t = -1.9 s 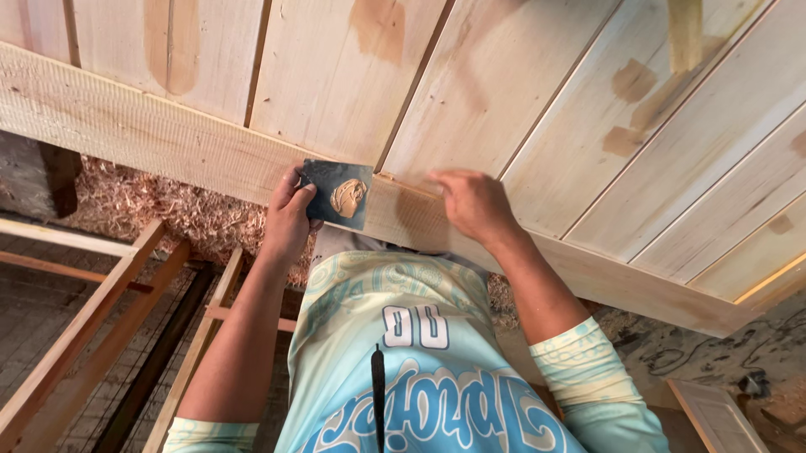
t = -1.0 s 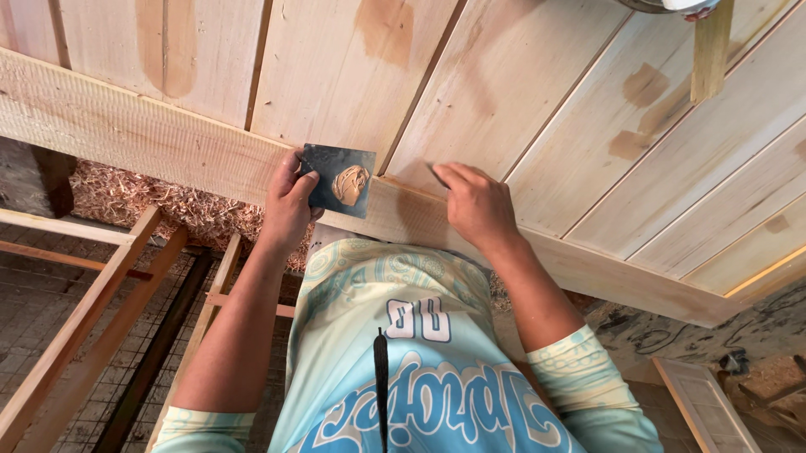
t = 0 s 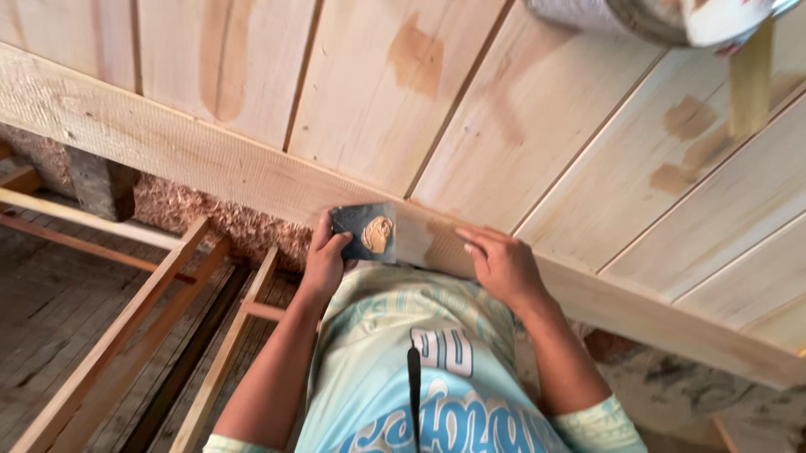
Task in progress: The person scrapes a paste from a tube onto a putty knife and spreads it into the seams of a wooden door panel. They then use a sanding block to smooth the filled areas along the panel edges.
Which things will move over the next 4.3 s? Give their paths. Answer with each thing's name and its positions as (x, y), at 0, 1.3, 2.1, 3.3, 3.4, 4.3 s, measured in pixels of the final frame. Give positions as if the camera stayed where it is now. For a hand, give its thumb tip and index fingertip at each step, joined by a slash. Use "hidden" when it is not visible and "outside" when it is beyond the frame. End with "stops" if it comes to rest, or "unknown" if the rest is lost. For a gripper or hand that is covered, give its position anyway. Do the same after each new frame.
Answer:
wide metal scraper plate for holding putty: (363, 233) (361, 217) (357, 149) (337, 163) (339, 166) (340, 191)
small metal putty spreader blade: (471, 242) (491, 200) (423, 201) (412, 180) (414, 174) (403, 174)
left hand: (349, 237)/(349, 211) (345, 223)/(343, 193) (343, 162)/(335, 132) (323, 174)/(315, 148) (324, 174)/(316, 149) (323, 195)/(316, 168)
right hand: (467, 247)/(455, 230) (486, 205)/(478, 183) (447, 210)/(419, 191) (434, 193)/(412, 166) (437, 186)/(413, 163) (424, 181)/(403, 155)

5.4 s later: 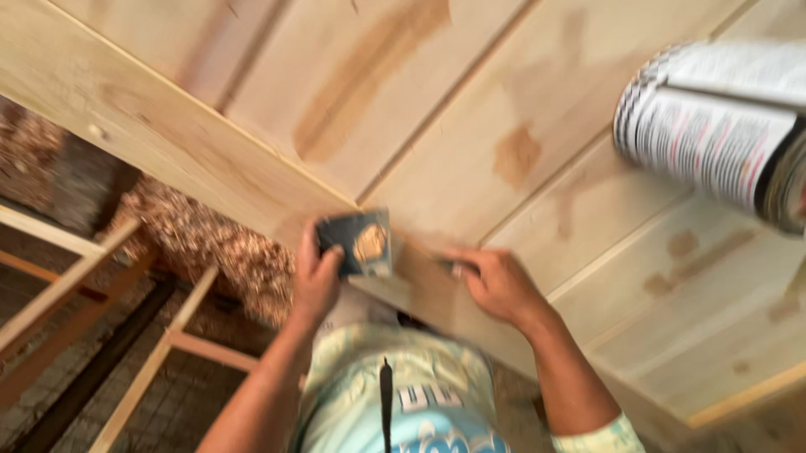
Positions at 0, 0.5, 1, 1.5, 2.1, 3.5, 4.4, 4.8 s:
wide metal scraper plate for holding putty: (355, 244) (411, 230) (406, 222) (389, 231) (360, 229) (313, 238) (351, 234) (403, 254)
small metal putty spreader blade: (453, 262) (448, 258) (444, 300) (456, 254) (442, 237) hidden (496, 282) (502, 281)
left hand: (338, 248)/(332, 217) (392, 232)/(396, 201) (388, 228)/(386, 198) (372, 239)/(367, 212) (346, 241)/(335, 210) (293, 253)/(285, 230) (333, 250)/(329, 223) (388, 259)/(384, 230)
right hand: (462, 270)/(445, 252) (486, 282)/(460, 259) (476, 302)/(446, 285) (477, 271)/(460, 244) (464, 254)/(450, 231) (382, 217)/(387, 214) (522, 296)/(493, 276) (524, 301)/(506, 277)

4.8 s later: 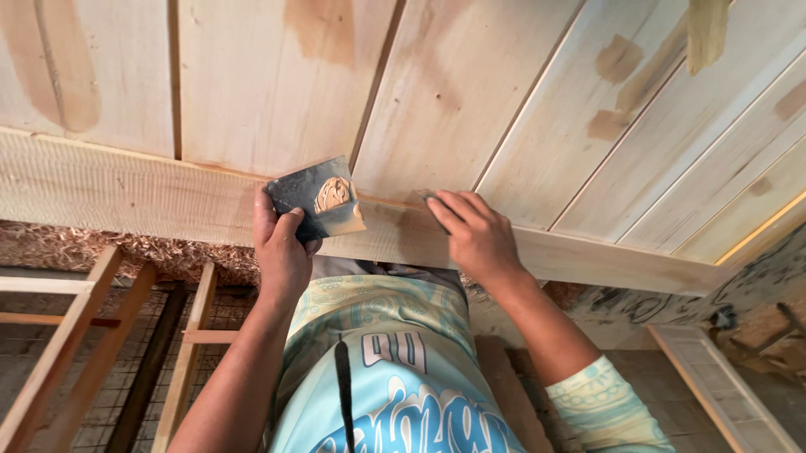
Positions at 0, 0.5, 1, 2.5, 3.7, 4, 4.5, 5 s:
wide metal scraper plate for holding putty: (315, 200) (326, 198) (340, 195) (354, 171) (317, 163) (316, 168) (347, 171) (358, 184)
small metal putty spreader blade: (432, 204) (434, 210) (410, 208) (422, 210) (426, 170) (439, 167) (491, 192) (448, 215)
left hand: (298, 209)/(286, 178) (309, 207)/(298, 180) (325, 206)/(313, 175) (337, 175)/(330, 145) (303, 175)/(287, 147) (300, 178)/(286, 153) (333, 182)/(320, 155) (344, 195)/(335, 170)
right hand: (459, 219)/(435, 198) (463, 213)/(433, 205) (430, 216)/(410, 203) (440, 215)/(424, 198) (424, 196)/(413, 177) (438, 200)/(426, 181) (512, 204)/(483, 184) (463, 226)/(451, 204)

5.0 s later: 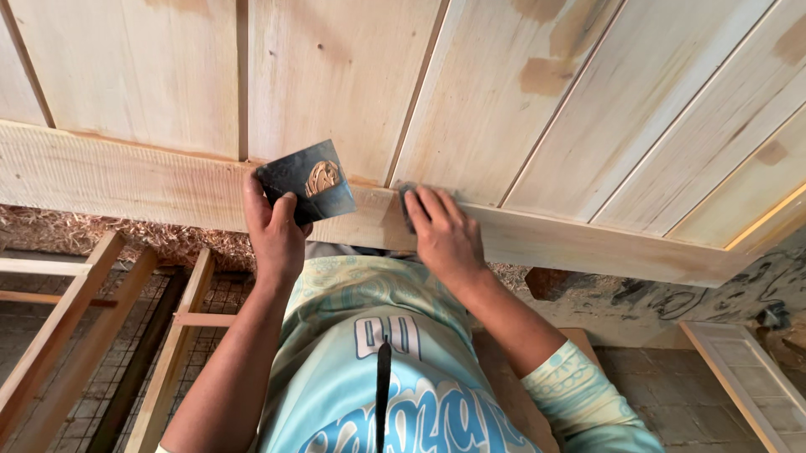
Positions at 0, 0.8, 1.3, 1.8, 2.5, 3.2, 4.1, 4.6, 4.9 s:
wide metal scraper plate for holding putty: (306, 185) (434, 211) (363, 153) (342, 191) (349, 196) (356, 198) (364, 199) (367, 205) (351, 204)
small metal putty spreader blade: (408, 206) (464, 237) (442, 224) (418, 226) (435, 223) (435, 224) (454, 221) (442, 243) (456, 220)
left hand: (292, 198)/(280, 173) (412, 201)/(415, 169) (339, 164)/(333, 125) (319, 196)/(320, 170) (326, 199)/(328, 172) (336, 201)/(338, 176) (344, 204)/(349, 184) (348, 207)/(351, 186) (335, 213)/(333, 190)
right hand: (425, 217)/(410, 195) (485, 244)/(461, 223) (470, 233)/(445, 217) (439, 233)/(420, 222) (464, 228)/(436, 220) (459, 232)/(435, 216) (485, 230)/(455, 227) (463, 253)/(446, 231) (471, 235)/(453, 227)

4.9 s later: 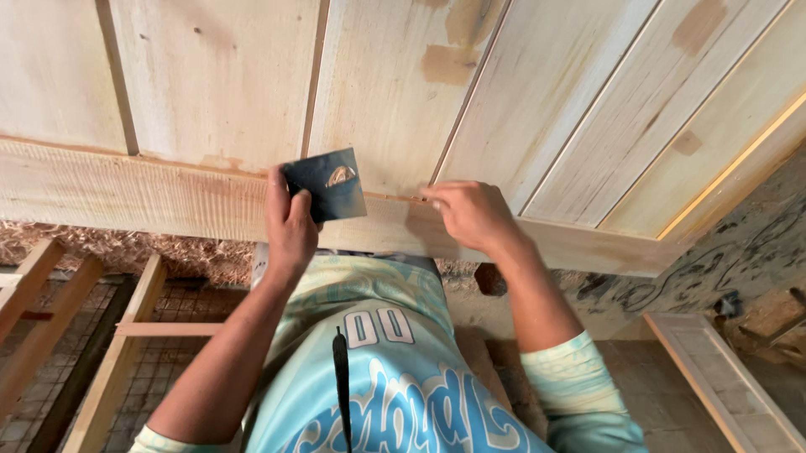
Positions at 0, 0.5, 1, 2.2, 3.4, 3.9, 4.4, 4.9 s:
wide metal scraper plate for holding putty: (325, 186) (326, 200) (306, 216) (207, 235) (295, 180) (335, 177) (270, 138) (276, 190)
small metal putty spreader blade: (429, 199) (379, 223) (379, 252) hidden (347, 212) (349, 185) (363, 191) (371, 214)
left hand: (309, 196)/(306, 173) (316, 210)/(305, 194) (290, 224)/(278, 208) (198, 257)/(178, 239) (275, 199)/(265, 180) (312, 177)/(321, 144) (254, 153)/(243, 116) (260, 202)/(252, 167)
right hand: (445, 212)/(427, 207) (381, 239)/(382, 212) (382, 264)/(389, 237) (205, 153)/(218, 153) (369, 226)/(339, 207) (387, 189)/(348, 183) (394, 197)/(362, 190) (392, 220)/(370, 206)

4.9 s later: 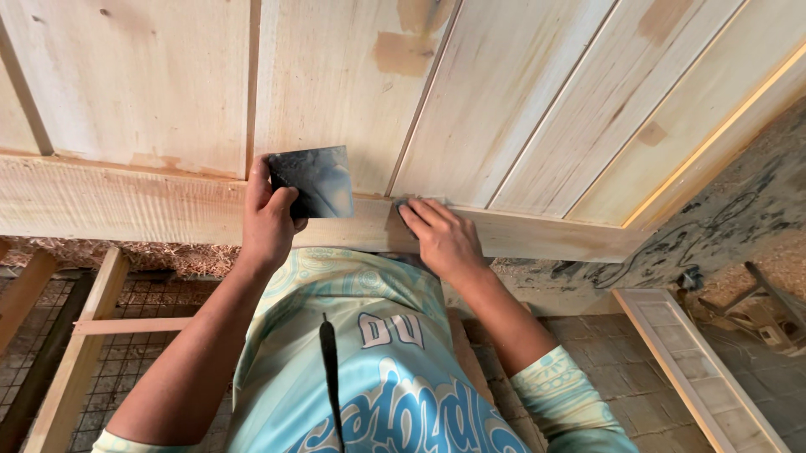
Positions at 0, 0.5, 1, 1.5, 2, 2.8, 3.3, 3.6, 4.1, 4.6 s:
wide metal scraper plate for holding putty: (311, 182) (325, 187) (336, 194) (339, 195) (340, 199) (360, 205) (352, 195) (333, 169) (278, 184) (282, 195)
small metal putty spreader blade: (404, 213) (428, 184) (408, 199) (411, 203) (447, 177) (440, 196) (422, 227) (416, 225) (407, 221) (403, 202)
left hand: (293, 194)/(287, 156) (310, 199)/(306, 163) (318, 203)/(314, 169) (323, 205)/(318, 174) (326, 208)/(323, 176) (346, 211)/(338, 183) (338, 210)/(328, 182) (317, 176)/(300, 141) (270, 203)/(246, 174) (272, 210)/(250, 186)
right hand: (426, 221)/(404, 204) (448, 194)/(427, 180) (434, 200)/(411, 194) (430, 210)/(412, 194) (465, 187)/(444, 172) (441, 200)/(441, 174) (421, 234)/(412, 210) (432, 236)/(403, 224) (428, 235)/(407, 210) (425, 214)/(405, 191)

